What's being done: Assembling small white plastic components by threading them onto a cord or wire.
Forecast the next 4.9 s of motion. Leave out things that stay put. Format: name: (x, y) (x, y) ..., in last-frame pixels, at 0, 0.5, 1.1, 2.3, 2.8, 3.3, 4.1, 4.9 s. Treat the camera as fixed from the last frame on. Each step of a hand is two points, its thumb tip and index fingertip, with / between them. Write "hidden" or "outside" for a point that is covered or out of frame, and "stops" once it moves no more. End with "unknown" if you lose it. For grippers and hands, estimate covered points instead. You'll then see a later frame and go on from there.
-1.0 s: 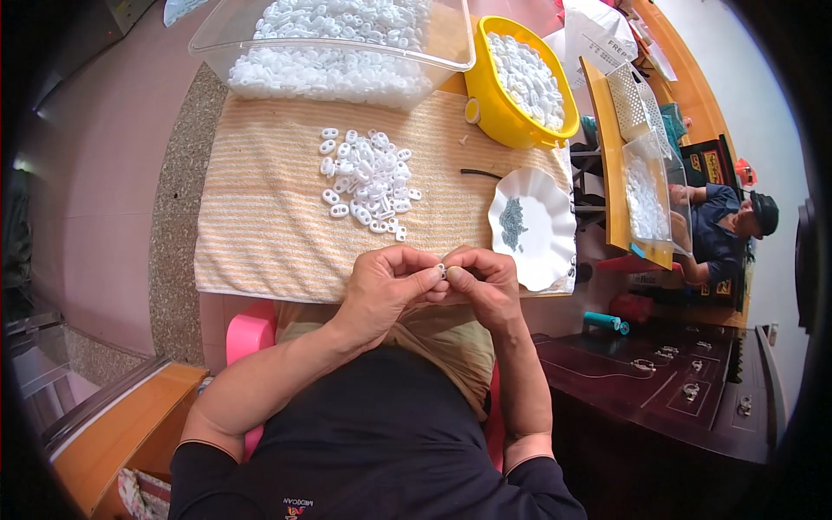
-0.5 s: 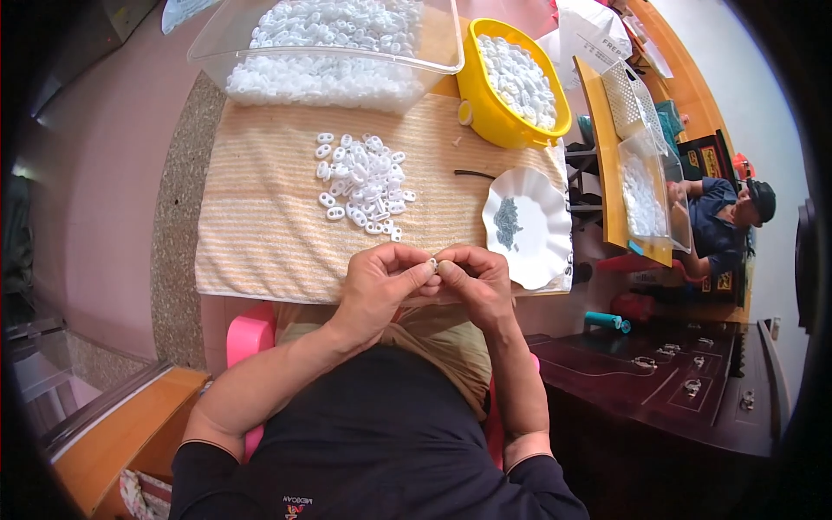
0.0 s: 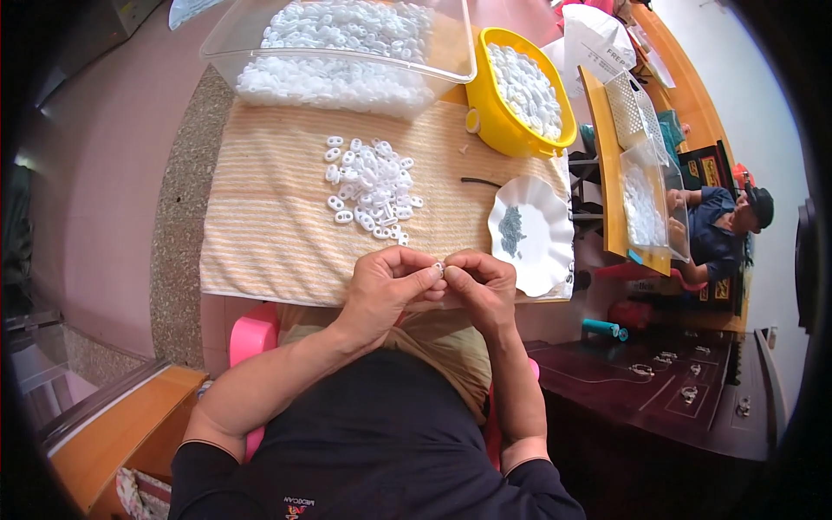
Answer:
small translucent white plastic insert: (438, 268) (436, 266) (441, 268) (440, 268) (440, 270) (439, 267) (436, 260) (425, 257)
white oval two-hole plastic shell: hidden hidden hidden (430, 231) (427, 231) hidden hidden (445, 252)
left hand: (434, 269)/(435, 265) (431, 266)/(433, 262) (434, 270)/(438, 265) (434, 269)/(436, 264) (433, 271)/(435, 264) (433, 269)/(435, 263) (429, 265)/(431, 258) (421, 257)/(420, 251)
right hand: (449, 271)/(447, 266) (466, 256)/(461, 253) (416, 225)/(413, 210) (447, 246)/(446, 231) (439, 237)/(438, 225) (432, 248)/(427, 232) (437, 248)/(431, 227) (445, 260)/(439, 239)

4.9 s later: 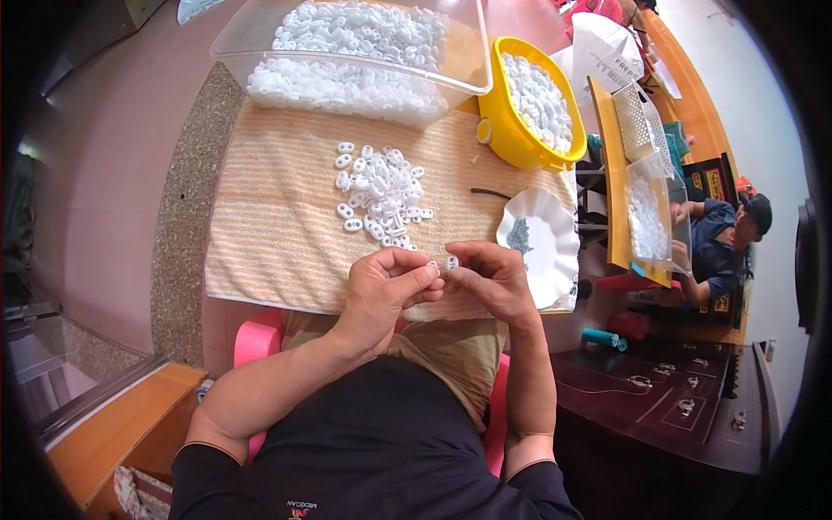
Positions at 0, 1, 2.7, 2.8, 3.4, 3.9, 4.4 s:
right hand: (453, 271)/(448, 249) (454, 274)/(448, 249) (449, 279)/(441, 256) (449, 279)/(441, 256) (454, 279)/(444, 256) (461, 283)/(448, 260) (456, 291)/(446, 269)

